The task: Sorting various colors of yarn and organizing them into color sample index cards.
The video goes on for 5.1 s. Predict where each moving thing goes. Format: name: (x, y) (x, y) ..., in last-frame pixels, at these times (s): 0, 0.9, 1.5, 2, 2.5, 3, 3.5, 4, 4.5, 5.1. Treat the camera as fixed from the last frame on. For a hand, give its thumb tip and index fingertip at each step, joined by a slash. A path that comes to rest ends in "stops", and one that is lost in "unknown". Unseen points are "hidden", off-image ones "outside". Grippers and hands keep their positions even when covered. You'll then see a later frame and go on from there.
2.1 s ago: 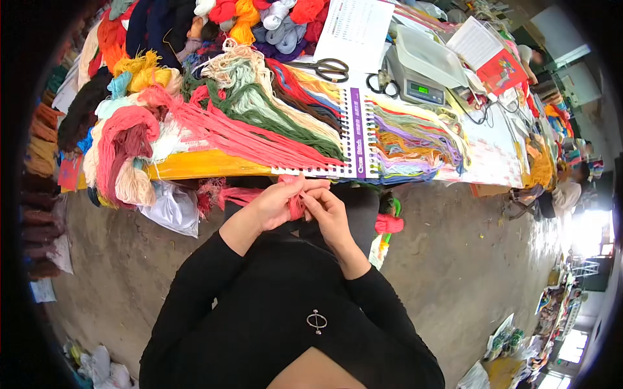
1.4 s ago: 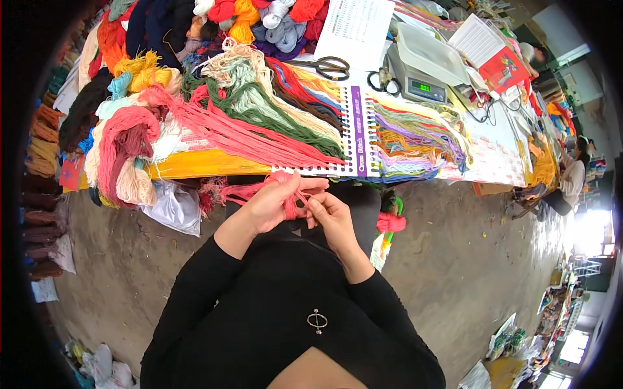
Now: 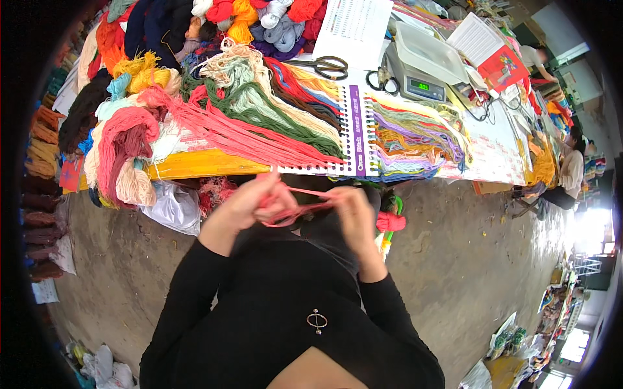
small coral yarn bundle: (277, 204) (297, 190) (287, 171) (287, 180) (236, 161) (252, 191) (290, 201) (291, 202) (288, 193) (173, 187)
left hand: (275, 171)/(293, 208) (299, 145)/(320, 157) (340, 171)/(342, 175) (309, 131)/(322, 128) (213, 111)/(221, 110) (294, 180)/(311, 182) (292, 163)/(322, 178) (290, 164)/(319, 180) (288, 165)/(315, 188) (81, 165)/(87, 151)
right hand: (340, 197)/(337, 199) (369, 173)/(370, 168) (347, 168)/(346, 169) (347, 169)/(349, 171) (351, 163)/(349, 170) (296, 203)/(295, 202) (321, 199)/(316, 204) (314, 210)/(309, 212) (318, 209)/(315, 217) (501, 241)/(498, 241)

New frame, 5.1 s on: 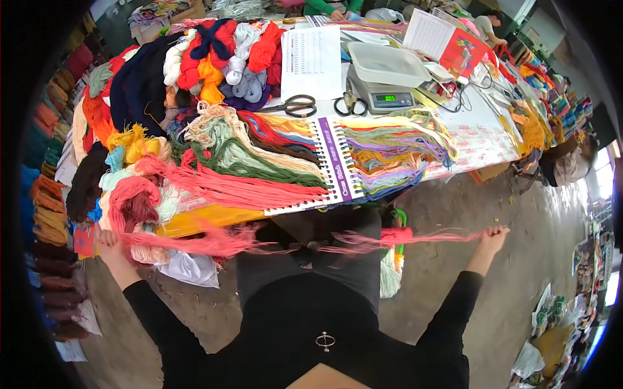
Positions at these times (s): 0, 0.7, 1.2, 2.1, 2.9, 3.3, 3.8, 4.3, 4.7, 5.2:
small coral yarn bundle: (185, 242) (312, 216) (283, 208) (226, 209) (294, 258) (288, 249) (281, 259) (275, 253) (280, 248) (288, 245)
large coral yarn skein: (128, 191) (128, 191) (128, 191) (128, 191) (128, 191) (128, 191) (128, 191) (128, 191) (122, 196) (91, 203)
left hand: (95, 229)/(99, 216) (320, 186)/(333, 196) (334, 198)/(336, 202) (197, 157)/(205, 153) (303, 255)/(312, 264) (279, 249)/(305, 235) (271, 274)/(282, 270) (261, 264)/(265, 258) (170, 183)/(173, 170) (84, 200)/(86, 193)
right hand: (508, 224)/(504, 225) (342, 195)/(343, 197) (340, 196)/(342, 196) (342, 190)/(341, 193) (301, 261)/(299, 262) (316, 253)/(314, 246) (294, 235)/(288, 237) (275, 263)/(267, 243) (279, 265)/(280, 275) (279, 258)/(276, 260)

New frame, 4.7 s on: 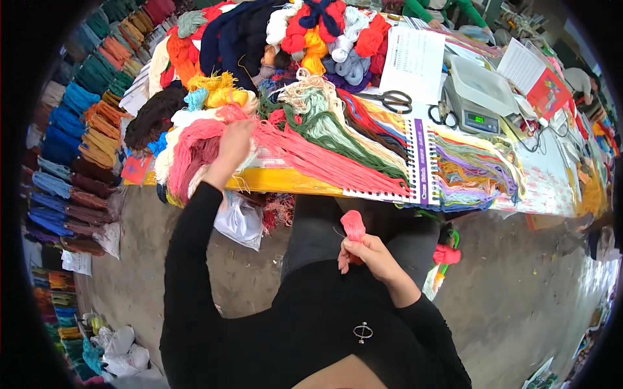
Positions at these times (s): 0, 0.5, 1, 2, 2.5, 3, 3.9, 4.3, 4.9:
small coral yarn bundle: (353, 229) (361, 229) (432, 235) hidden hidden hidden hidden hidden hidden
large coral yarn skein: (195, 136) (160, 133) (405, 251) (435, 254) stops
left hand: (252, 137)/(258, 126) (156, 126)/(160, 121) (378, 266)/(374, 260) (341, 207)/(344, 204) (309, 188)/(319, 169) (311, 196)/(318, 176) (310, 212)/(324, 195) (305, 203)/(320, 191) (378, 212)/(385, 209)
right hand: (347, 245)/(344, 255) (349, 238)/(343, 240) (443, 241)/(434, 228) (462, 238)/(467, 232) (430, 174)/(435, 160) (435, 184)/(438, 169) (428, 200)/(433, 185) (427, 191)/(439, 177) (443, 159)/(447, 160)

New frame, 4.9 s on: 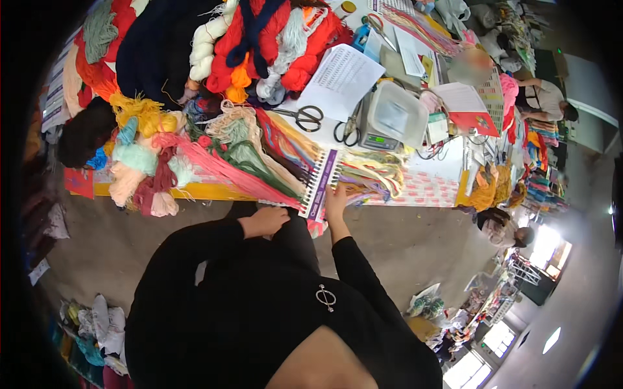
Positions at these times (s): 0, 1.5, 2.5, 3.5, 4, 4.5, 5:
sample card stack with coral, green and red threads: (320, 185) (329, 187) (452, 221) (331, 181) (366, 210) (462, 230) (363, 198)
sample card stack with purple, orange and blue threads: (323, 175) (323, 175) (323, 175) (323, 175) (323, 175) (323, 175) (302, 174)
left hand: (279, 224)/(284, 220) (322, 177)/(317, 180) (222, 142)/(221, 142) (188, 139)/(190, 132) (290, 198)/(289, 188) (198, 147)/(197, 146) (293, 171)/(288, 164)
right hand: (328, 186)/(332, 184) (333, 183)/(329, 180) (461, 225)/(453, 219) (345, 176)/(341, 172) (378, 207)/(372, 202) (464, 225)/(458, 219) (374, 195)/(370, 191)

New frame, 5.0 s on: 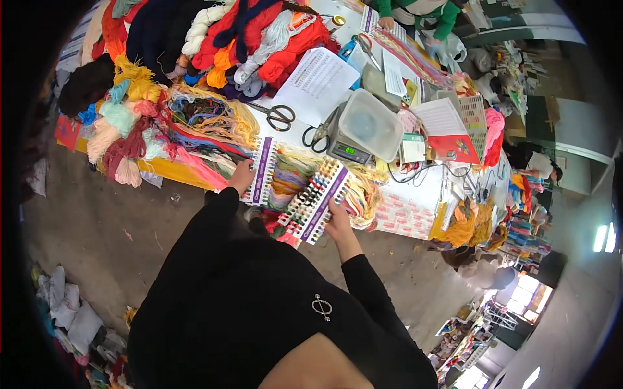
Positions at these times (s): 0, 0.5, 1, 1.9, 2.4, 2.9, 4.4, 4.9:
sample card stack with coral, green and red threads: (320, 202) (297, 187) (289, 191) (427, 246) (418, 244) (442, 262) (347, 217) (352, 223)
sample card stack with purple, orange and blue threads: (261, 171) (209, 146) (209, 146) (209, 146) (209, 146) (209, 146) (214, 144) (204, 139)
left hand: (255, 170)/(250, 163) (275, 167)/(267, 173) (242, 194)/(246, 184) (172, 120)/(178, 120) (265, 167)/(267, 161) (127, 112)/(124, 104) (218, 112)/(220, 115) (273, 150)/(279, 144)
right hand: (332, 199)/(328, 196) (305, 183)/(299, 180) (296, 188)/(296, 179) (438, 245)/(432, 243) (428, 240)/(423, 235) (447, 251)/(444, 252) (358, 214)/(353, 208) (364, 222)/(359, 215)

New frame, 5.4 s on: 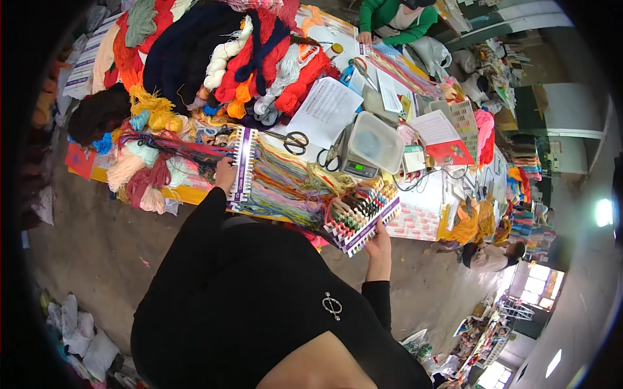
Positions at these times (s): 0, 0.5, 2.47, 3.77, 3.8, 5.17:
sample card stack with coral, green and red threads: (368, 224) (371, 218) (380, 221) (348, 212) (369, 221) (449, 282)
sample card stack with purple, orange and blue threads: (242, 168) (243, 159) (230, 170) hidden hidden (208, 148)
left hand: (235, 167)/(230, 161) (240, 151)/(232, 157) (223, 165)/(223, 163) (239, 191)/(238, 185) (242, 187)/(241, 181) (155, 120)/(164, 122)
right hand: (381, 218)/(372, 212) (380, 213)/(369, 204) (388, 218)/(382, 214) (352, 206)/(346, 198) (369, 216)/(364, 208) (450, 293)/(457, 282)

